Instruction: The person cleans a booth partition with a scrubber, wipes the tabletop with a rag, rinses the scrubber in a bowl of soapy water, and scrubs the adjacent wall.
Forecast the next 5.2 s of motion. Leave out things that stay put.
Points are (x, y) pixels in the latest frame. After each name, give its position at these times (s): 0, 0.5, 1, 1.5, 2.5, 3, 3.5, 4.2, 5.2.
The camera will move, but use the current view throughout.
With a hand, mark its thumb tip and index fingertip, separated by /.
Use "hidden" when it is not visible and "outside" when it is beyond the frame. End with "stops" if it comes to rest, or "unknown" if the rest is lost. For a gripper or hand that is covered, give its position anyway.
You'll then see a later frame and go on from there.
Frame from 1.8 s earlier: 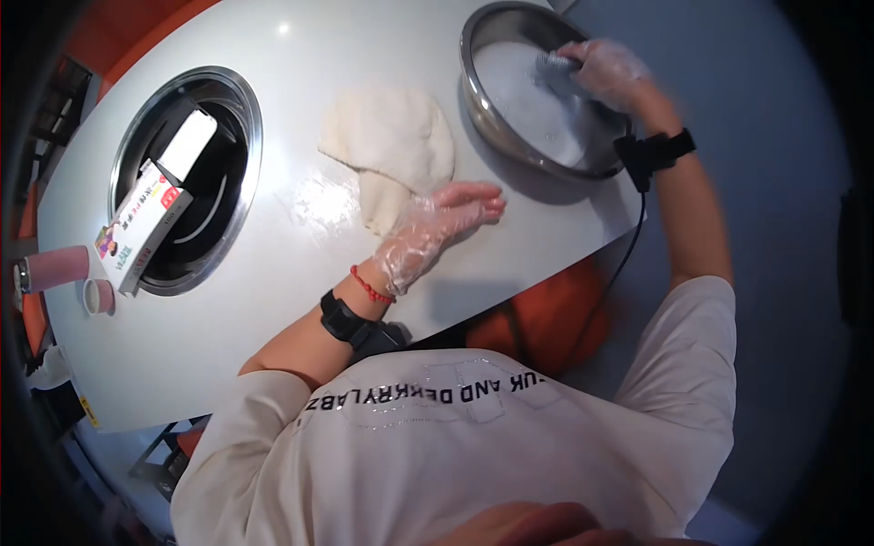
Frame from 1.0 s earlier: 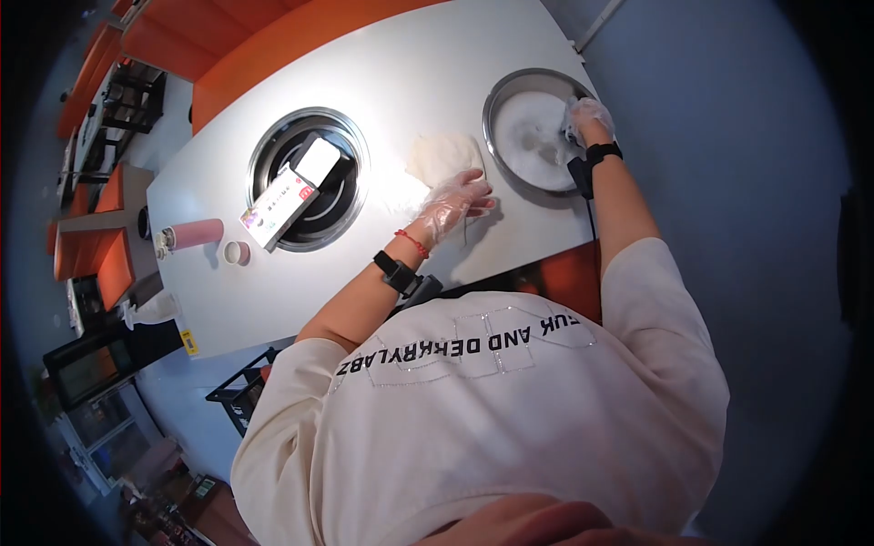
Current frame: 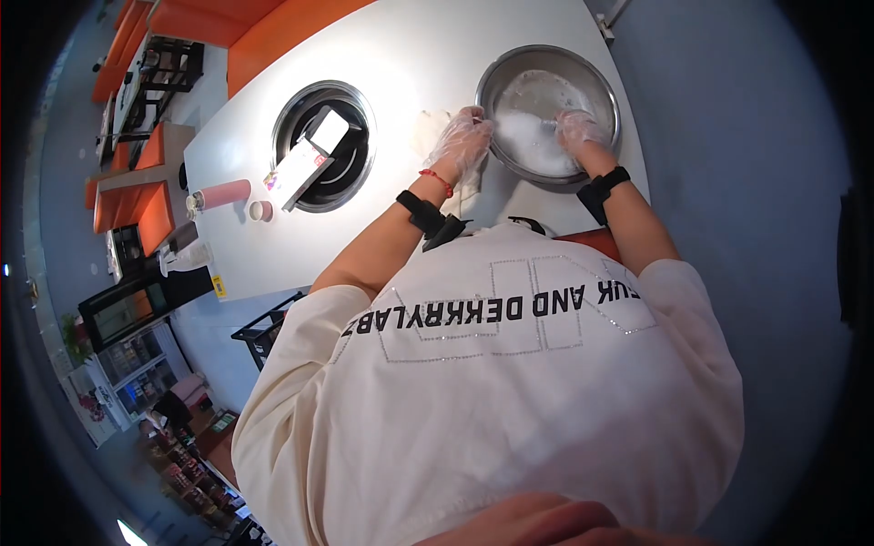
grey striped scrubbing cloth: (552, 127) (541, 130) (531, 80) (536, 134) (540, 88) (541, 88) (566, 98) (552, 101) (624, 102)
left hand: (489, 126)/(478, 114) (500, 130)/(495, 121) (489, 137)/(485, 121) (489, 132)/(485, 122) (548, 108)/(549, 95) (547, 95)/(553, 98) (577, 99)/(589, 95) (571, 126)/(568, 107) (524, 86)/(540, 80)
right hand: (559, 132)/(553, 125) (541, 133)/(540, 129) (534, 89)/(531, 76) (544, 141)/(544, 136) (548, 100)/(541, 72) (539, 105)/(552, 70) (555, 106)/(557, 90) (544, 103)/(551, 83) (634, 90)/(625, 83)

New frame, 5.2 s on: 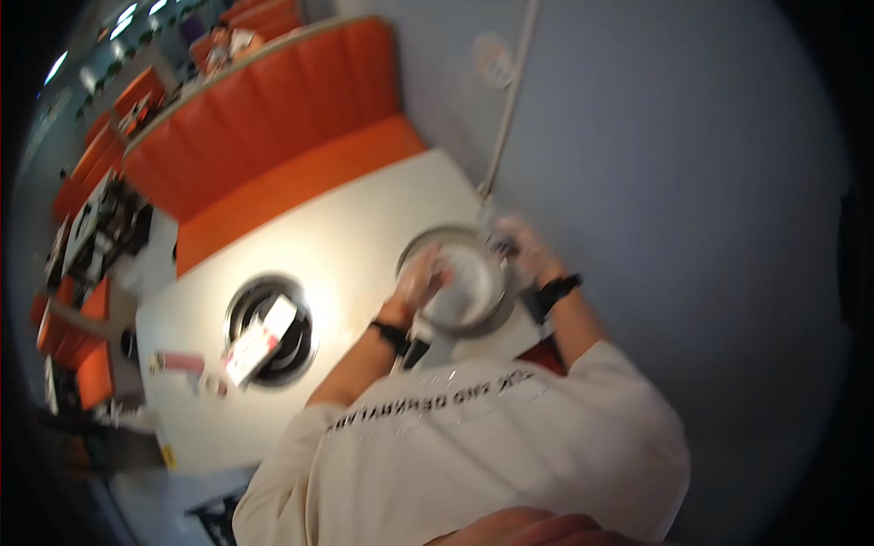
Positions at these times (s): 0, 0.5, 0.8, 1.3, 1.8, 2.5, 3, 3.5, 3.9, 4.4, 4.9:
grey striped scrubbing cloth: (500, 239) (488, 262) (493, 273) (491, 271) (692, 14) outside (556, 49) (531, 130) (634, 21) (635, 42) (564, 99)
left hand: (432, 253)/(443, 248) (412, 243)/(424, 251) (383, 297)/(389, 301) (384, 315)/(384, 315) (386, 320)/(383, 318) stops
right hand: (504, 227)/(498, 226) (486, 246)/(484, 242) (489, 257)/(489, 252) (489, 267)/(497, 248) (687, 29)/(696, 6) outside outside (525, 129)/(528, 130) (633, 19)/(632, 8) (634, 34)/(638, 27) (556, 105)/(554, 91)

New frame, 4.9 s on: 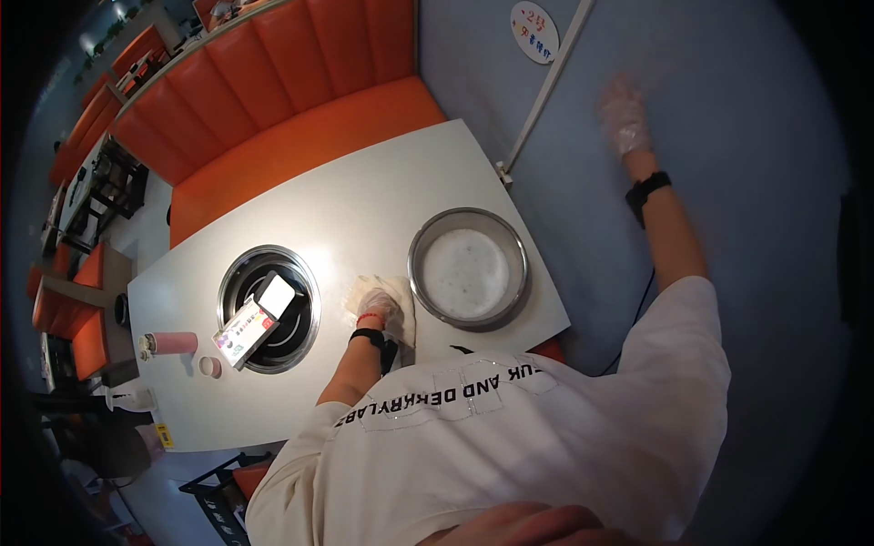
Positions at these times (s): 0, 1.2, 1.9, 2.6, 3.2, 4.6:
grey striped scrubbing cloth: (617, 96) (797, 184) (785, 116) (687, 219) (700, 246) hidden
right hand: (608, 100)/(607, 85) (823, 217)/(830, 211) (780, 120)/(785, 108) (700, 184)/(708, 171) (705, 245)/(712, 251) unknown

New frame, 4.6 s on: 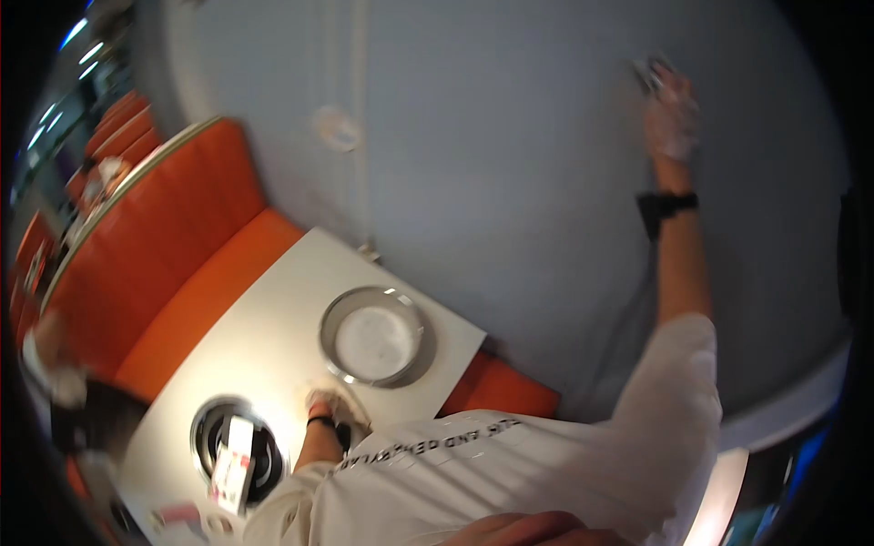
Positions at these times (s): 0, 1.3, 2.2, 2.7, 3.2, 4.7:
grey striped scrubbing cloth: (654, 75) (553, 183) (569, 201) (582, 150) (515, 228) (587, 150)
left hand: (335, 398)/(329, 396) (330, 409)/(326, 414) (329, 345)/(319, 337) (331, 410)/(323, 408) (331, 411)/(330, 409) (335, 405)/(330, 404)
right hand: (661, 84)/(662, 68) (559, 194)/(561, 172) (576, 209)/(578, 200) (570, 159)/(577, 148) (534, 219)/(537, 211) (611, 143)/(618, 142)

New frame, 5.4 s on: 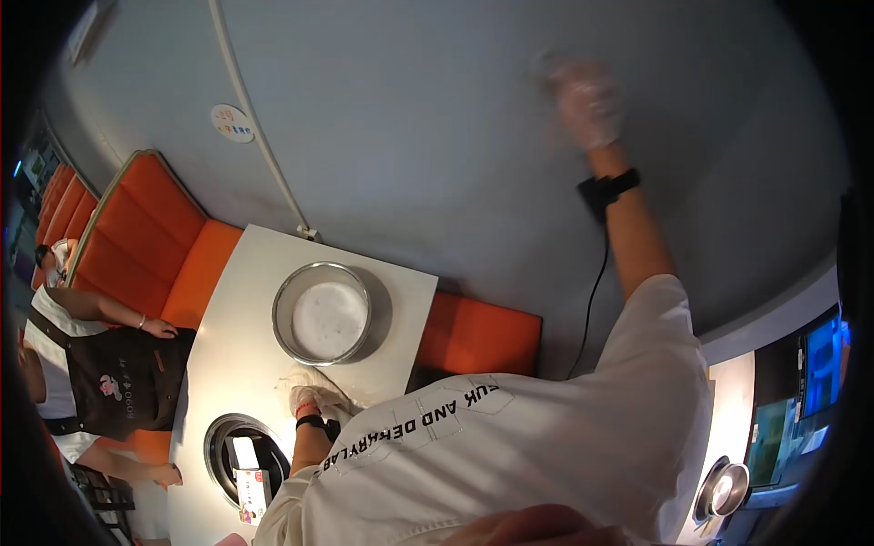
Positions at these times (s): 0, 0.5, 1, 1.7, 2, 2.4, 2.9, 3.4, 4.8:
grey striped scrubbing cloth: (554, 71) (524, 146) (667, 50) (540, 42) (525, 94) (505, 156) (547, 154) (712, 61) (490, 194)
right hand: (586, 71)/(592, 64) (541, 139)/(543, 135) (643, 57)/(658, 59) (574, 37)/(581, 34) (686, 26)/(704, 30) (521, 153)/(521, 145) (570, 140)/(578, 138) (696, 72)/(710, 73) (496, 192)/(499, 188)

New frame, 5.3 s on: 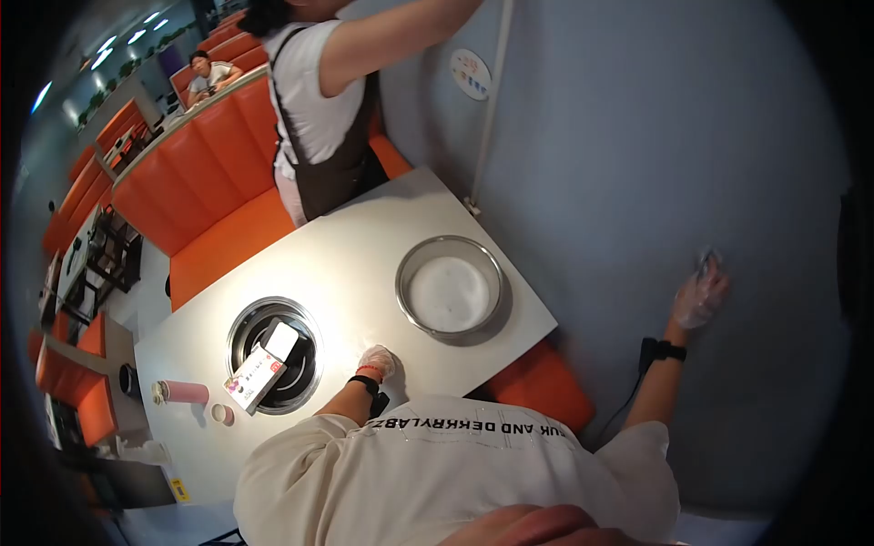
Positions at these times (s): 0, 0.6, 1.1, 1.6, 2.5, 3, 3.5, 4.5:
grey striped scrubbing cloth: (707, 265) (719, 211) (639, 226) (589, 191) (723, 196) (659, 265) (630, 301) (663, 319)
right hand: (708, 267)/(713, 258) (714, 213)/(727, 204) (644, 233)/(643, 225) (583, 199)/(593, 184) (728, 200)/(738, 192) (679, 266)/(687, 262) (632, 304)/(634, 304) (665, 329)/(669, 320)

